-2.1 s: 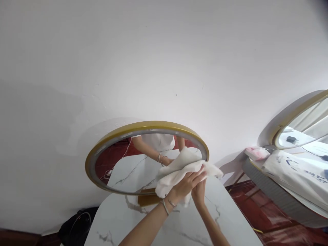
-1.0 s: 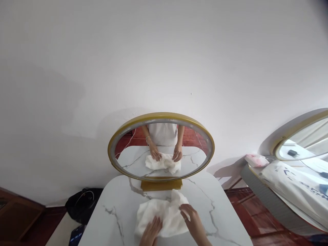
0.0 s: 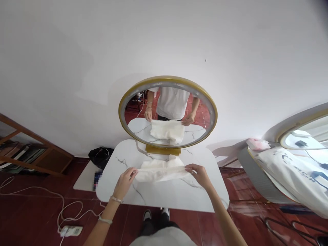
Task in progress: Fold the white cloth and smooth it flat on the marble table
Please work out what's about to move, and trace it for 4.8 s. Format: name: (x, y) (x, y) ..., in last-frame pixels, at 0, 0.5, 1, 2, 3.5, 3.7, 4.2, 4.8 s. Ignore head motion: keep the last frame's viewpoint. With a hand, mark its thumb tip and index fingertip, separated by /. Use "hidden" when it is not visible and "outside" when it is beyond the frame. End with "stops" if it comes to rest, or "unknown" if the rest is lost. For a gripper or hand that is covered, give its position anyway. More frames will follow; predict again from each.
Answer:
white cloth with scalloped edge: (162, 171) (168, 177) (209, 215) (196, 182) (196, 169) (198, 178) (198, 162) (193, 186)
left hand: (137, 173)/(137, 175) (137, 176)/(134, 178) (167, 175)/(166, 174) (187, 159)/(183, 151) (191, 180)/(190, 168) (191, 192)/(191, 179) (193, 171)/(191, 161) (177, 175)/(176, 171)
right hand: (187, 169)/(186, 170) (205, 183)/(205, 182) (259, 199)/(254, 191) (190, 161)/(190, 154) (201, 169)/(203, 159) (205, 186)/(208, 174) (203, 167)/(205, 157) (201, 193)/(206, 181)

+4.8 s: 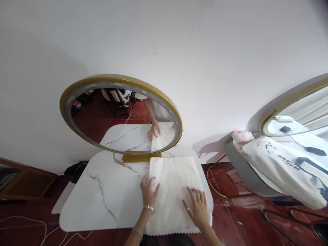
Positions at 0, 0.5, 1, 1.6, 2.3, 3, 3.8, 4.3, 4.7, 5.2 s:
white cloth with scalloped edge: (173, 193) (174, 192) (144, 188) (152, 188) (116, 194) (132, 195) (105, 189) (109, 177) (105, 183) (108, 172)
left hand: (157, 183)/(156, 178) (167, 171)/(164, 161) unknown
right hand: (183, 201)/(187, 186) (179, 197)/(180, 182) (146, 213)/(145, 192) (154, 204)/(155, 186) (116, 215)/(121, 194) (141, 177)/(143, 166) (115, 165)/(121, 156) (111, 159)/(114, 152) (108, 168)/(110, 159) (108, 162)/(113, 156)

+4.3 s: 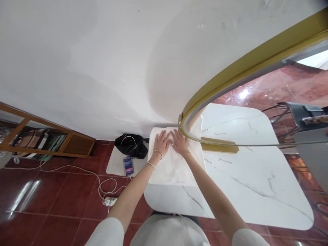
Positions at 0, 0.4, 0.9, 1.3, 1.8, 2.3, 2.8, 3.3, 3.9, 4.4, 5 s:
white cloth with scalloped edge: (173, 159) (174, 166) (172, 153) (168, 170) (200, 181) (183, 183) (229, 202) hidden outside outside outside
left hand: (168, 142)/(170, 133) (170, 174)/(169, 161) (167, 158)/(166, 147) (163, 184)/(160, 171) (190, 189)/(192, 176) (172, 153)/(169, 154) (260, 196)/(250, 194) unknown
right hand: (170, 139)/(171, 131) (171, 149)/(170, 139) (169, 143)/(171, 136) (166, 182)/(163, 170) (199, 191)/(199, 182) (186, 188)/(184, 178) (208, 193)/(212, 182) unknown

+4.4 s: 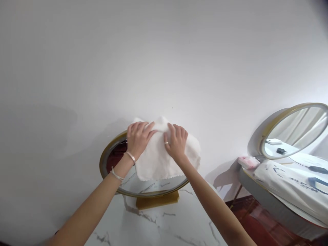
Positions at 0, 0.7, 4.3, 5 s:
white cloth with scalloped edge: (160, 152) (159, 153) (157, 151) (167, 195)
left hand: (156, 132)/(155, 124) (169, 135)/(177, 129) (146, 154)/(140, 143) (162, 205)/(166, 198)
right hand: (166, 134)/(168, 125) (172, 138)/(182, 130) unknown

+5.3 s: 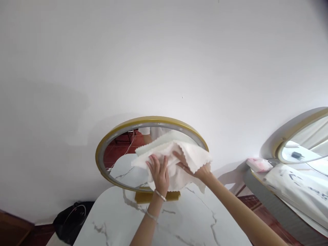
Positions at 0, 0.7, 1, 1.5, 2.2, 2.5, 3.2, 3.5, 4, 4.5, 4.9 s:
white cloth with scalloped edge: (173, 163) (177, 203) (173, 203) (177, 209) (182, 240) outside (228, 236) (224, 219) (248, 242) outside (215, 244)
left hand: (164, 167)/(166, 157) (164, 214)/(169, 202) (163, 220)/(164, 209) (161, 200)/(154, 198) (149, 225)/(147, 210) (162, 232)/(157, 224) (175, 218)/(166, 213) (179, 190)/(170, 188) outside (184, 217)/(184, 219) (182, 205)/(183, 198)

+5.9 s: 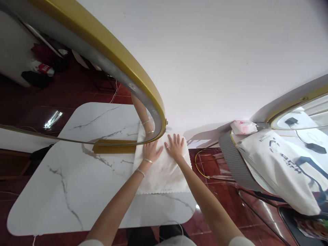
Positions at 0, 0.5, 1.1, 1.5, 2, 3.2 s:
white cloth with scalloped edge: (163, 167) (164, 167) (163, 165) (164, 170) (164, 165) (160, 182)
left hand: (161, 145)/(157, 138) (163, 150)/(165, 142) (154, 159)/(151, 148) (157, 164)/(155, 153) (162, 183)/(161, 169) (154, 193)/(154, 181)
right hand: (166, 143)/(169, 136) (167, 148)/(165, 139) (172, 161)/(177, 148) (171, 162)/(176, 149) (172, 173)/(174, 162) (167, 197)/(167, 182)

